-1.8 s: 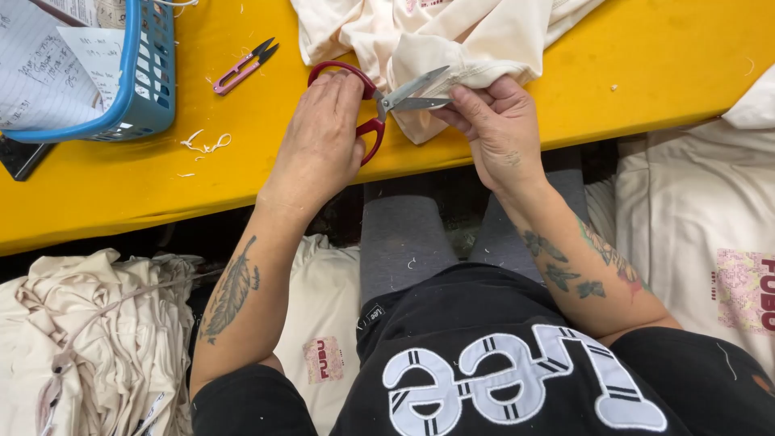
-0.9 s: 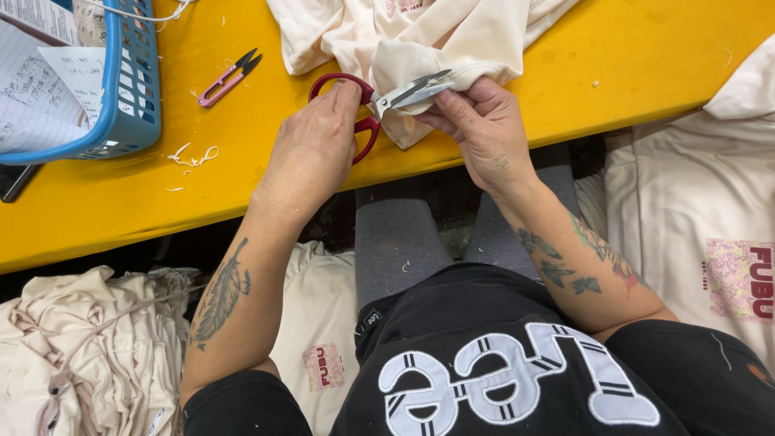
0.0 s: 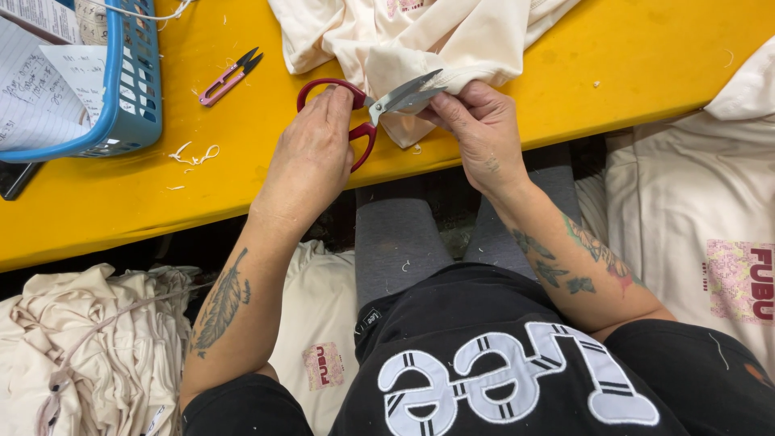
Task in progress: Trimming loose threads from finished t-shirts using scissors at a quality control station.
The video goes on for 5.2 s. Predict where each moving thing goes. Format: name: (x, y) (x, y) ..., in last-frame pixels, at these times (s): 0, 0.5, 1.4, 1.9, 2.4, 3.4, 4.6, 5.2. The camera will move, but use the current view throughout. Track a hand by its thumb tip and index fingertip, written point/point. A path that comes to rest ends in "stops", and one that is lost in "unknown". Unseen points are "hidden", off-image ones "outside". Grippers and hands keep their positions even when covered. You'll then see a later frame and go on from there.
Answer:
red-handled scissors: (369, 110) (353, 94) (142, 200) (173, 140) (194, 121) (194, 121) (196, 116) (389, 97)
cream t-shirt with pink logo: (414, 39) (417, 38) (416, 132) (399, 104) (401, 102) (405, 98) (398, 114) (427, 109)
left hand: (334, 147)/(352, 107) (350, 132)/(343, 103) (179, 192)/(165, 176) (248, 97)/(227, 77) (512, 36)/(499, 17) (393, 62)/(384, 45) (204, 139)/(179, 138) (361, 144)/(363, 86)
right hand: (435, 97)/(427, 84) (436, 96)/(428, 84) (729, 140)/(708, 131) outside unknown

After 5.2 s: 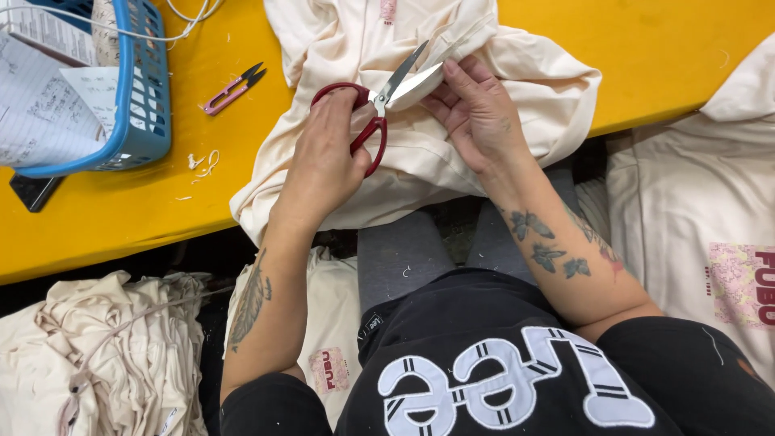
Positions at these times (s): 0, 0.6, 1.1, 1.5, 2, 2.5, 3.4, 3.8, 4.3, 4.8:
red-handled scissors: (377, 105) (401, 90) (402, 89) (400, 92) (393, 90) (390, 95) stops
left hand: (356, 151)/(355, 96) (369, 136)/(383, 83) (371, 130)/(384, 90) (374, 130)/(379, 89) (364, 128)/(374, 89) (357, 136)/(373, 88) (361, 139)/(372, 89) (359, 140)/(370, 92) (358, 143)/(366, 94) (358, 142)/(372, 96)
right hand: (445, 66)/(441, 56) (449, 75)/(443, 60) (444, 75)/(442, 56) (465, 56)/(457, 42) (452, 64)/(449, 46) (446, 71)/(446, 46) (432, 85)/(435, 59) (435, 82)/(436, 59) (432, 83)/(436, 53) (425, 88)/(430, 59)

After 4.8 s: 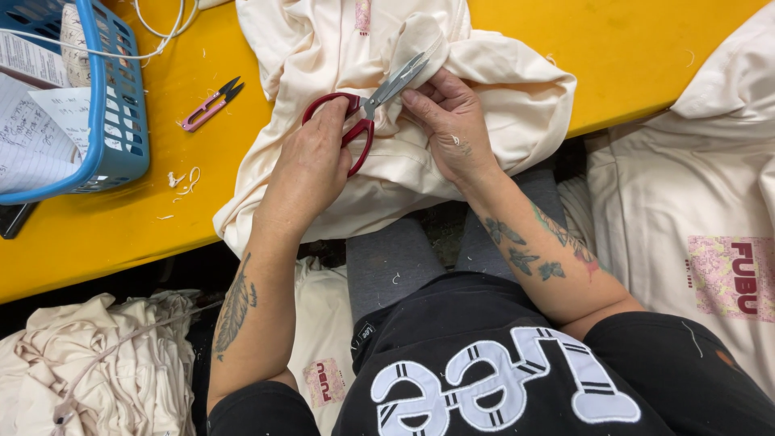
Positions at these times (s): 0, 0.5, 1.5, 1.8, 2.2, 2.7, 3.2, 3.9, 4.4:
red-handled scissors: (364, 108) (240, 115) (172, 148) (172, 148) (172, 148) (172, 148) (172, 148) (172, 148) (182, 141)
cream t-shirt with pink logo: (395, 121) (375, 104) (411, 109) (424, 109) (427, 110) (430, 115) (421, 101) (422, 92) (419, 100)
left hand: (339, 153)/(350, 107) (256, 129)/(241, 107) (333, 24)/(335, 21) (397, 83)/(381, 68) (359, 65)/(360, 85) (405, 71)/(413, 69) (302, 103)/(289, 96) (321, 146)/(309, 128) (196, 162)/(175, 164)
right hand: (403, 97)/(406, 68) (527, 14)/outside (384, 79)/(380, 59) (405, 84)/(399, 63) (441, 63)/(435, 64) (460, 59)/(473, 50) (468, 25)/(462, 2) (372, 93)/(374, 76) (362, 110)/(362, 86)

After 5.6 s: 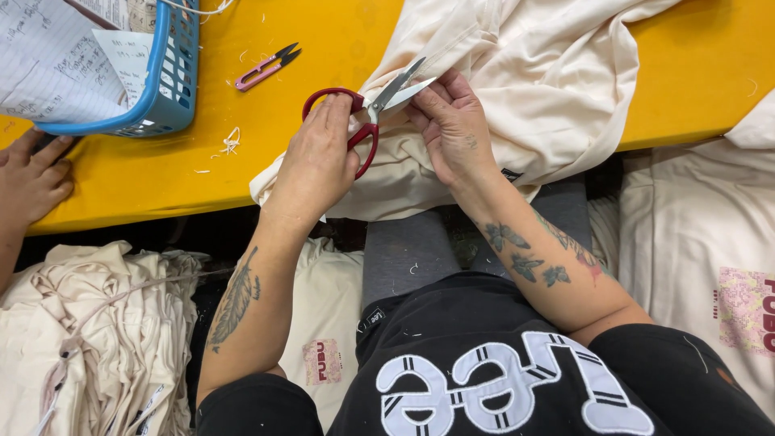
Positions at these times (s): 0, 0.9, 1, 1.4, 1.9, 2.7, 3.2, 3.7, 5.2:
red-handled scissors: (367, 114) (368, 118) (368, 117) (361, 120) (361, 120) (232, 97) stops
cream t-shirt with pink logo: (490, 97) (488, 94) (488, 93) (487, 93) (485, 94) (476, 91) (460, 97) (451, 92) (454, 108)
left hand: (343, 154)/(352, 108) (342, 159)/(349, 110) (341, 160)/(349, 110) (332, 159)/(344, 115) (335, 155)/(344, 117) (299, 82)/(295, 60) (280, 59)/(279, 51) (293, 57)/(305, 32) (273, 62)/(274, 40)
right hand: (415, 90)/(423, 66) (401, 98)/(409, 81) (401, 98)/(408, 82) (400, 97)/(407, 81) (398, 98)/(406, 83) (370, 145)/(369, 140) (385, 253)/(384, 253) unknown

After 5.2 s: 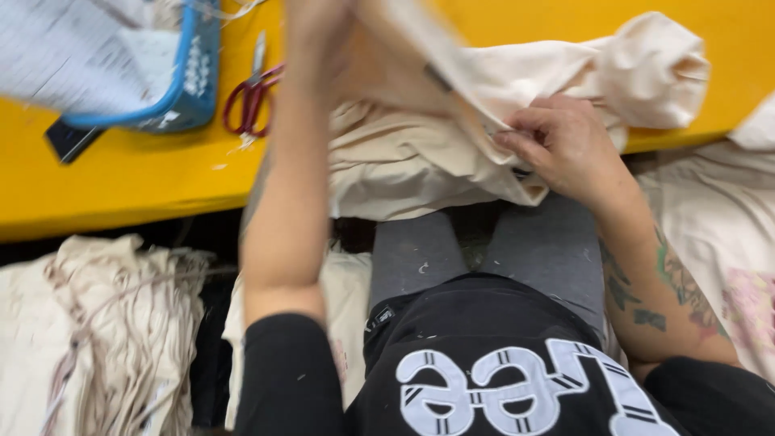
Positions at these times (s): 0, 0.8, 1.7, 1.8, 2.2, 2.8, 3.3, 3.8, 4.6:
pink thread snips: (274, 75) (296, 60) (445, 130) (447, 130) (457, 124) (458, 123) (479, 120) (483, 118) (470, 112)
cream t-shirt with pink logo: (466, 115) (464, 118) (480, 108) stops
left hand: (292, 68)/(294, 48) (288, 66)/(289, 51) (475, 120)/(475, 114) (476, 121)/(476, 113) (472, 124)/(469, 110) (475, 124)/(464, 101) (479, 132)/(480, 98) (477, 127)/(481, 101) (470, 125)/(475, 95)
right hand: (496, 138)/(500, 133) (471, 116)/(477, 82) (493, 93)/(494, 76) (491, 95)/(491, 83) (485, 100)/(486, 92) (489, 97)/(488, 81) stops

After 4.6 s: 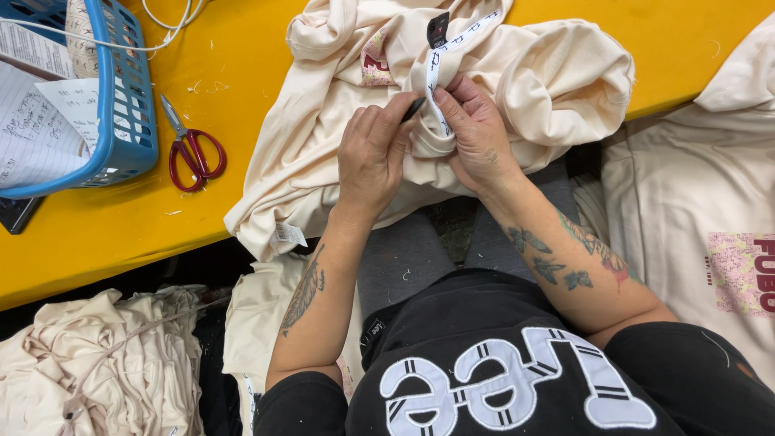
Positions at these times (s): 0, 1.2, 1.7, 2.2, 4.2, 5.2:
pink thread snips: (411, 113) (233, 53) (233, 53) (233, 53) hidden hidden
cream t-shirt with pink logo: (424, 103) (423, 105) (392, 73) (359, 41) (408, 20) outside
left hand: (414, 125)/(414, 93) (266, 35)/(219, 1) unknown
right hand: (435, 93)/(428, 72) (421, 161)/(433, 122) unknown

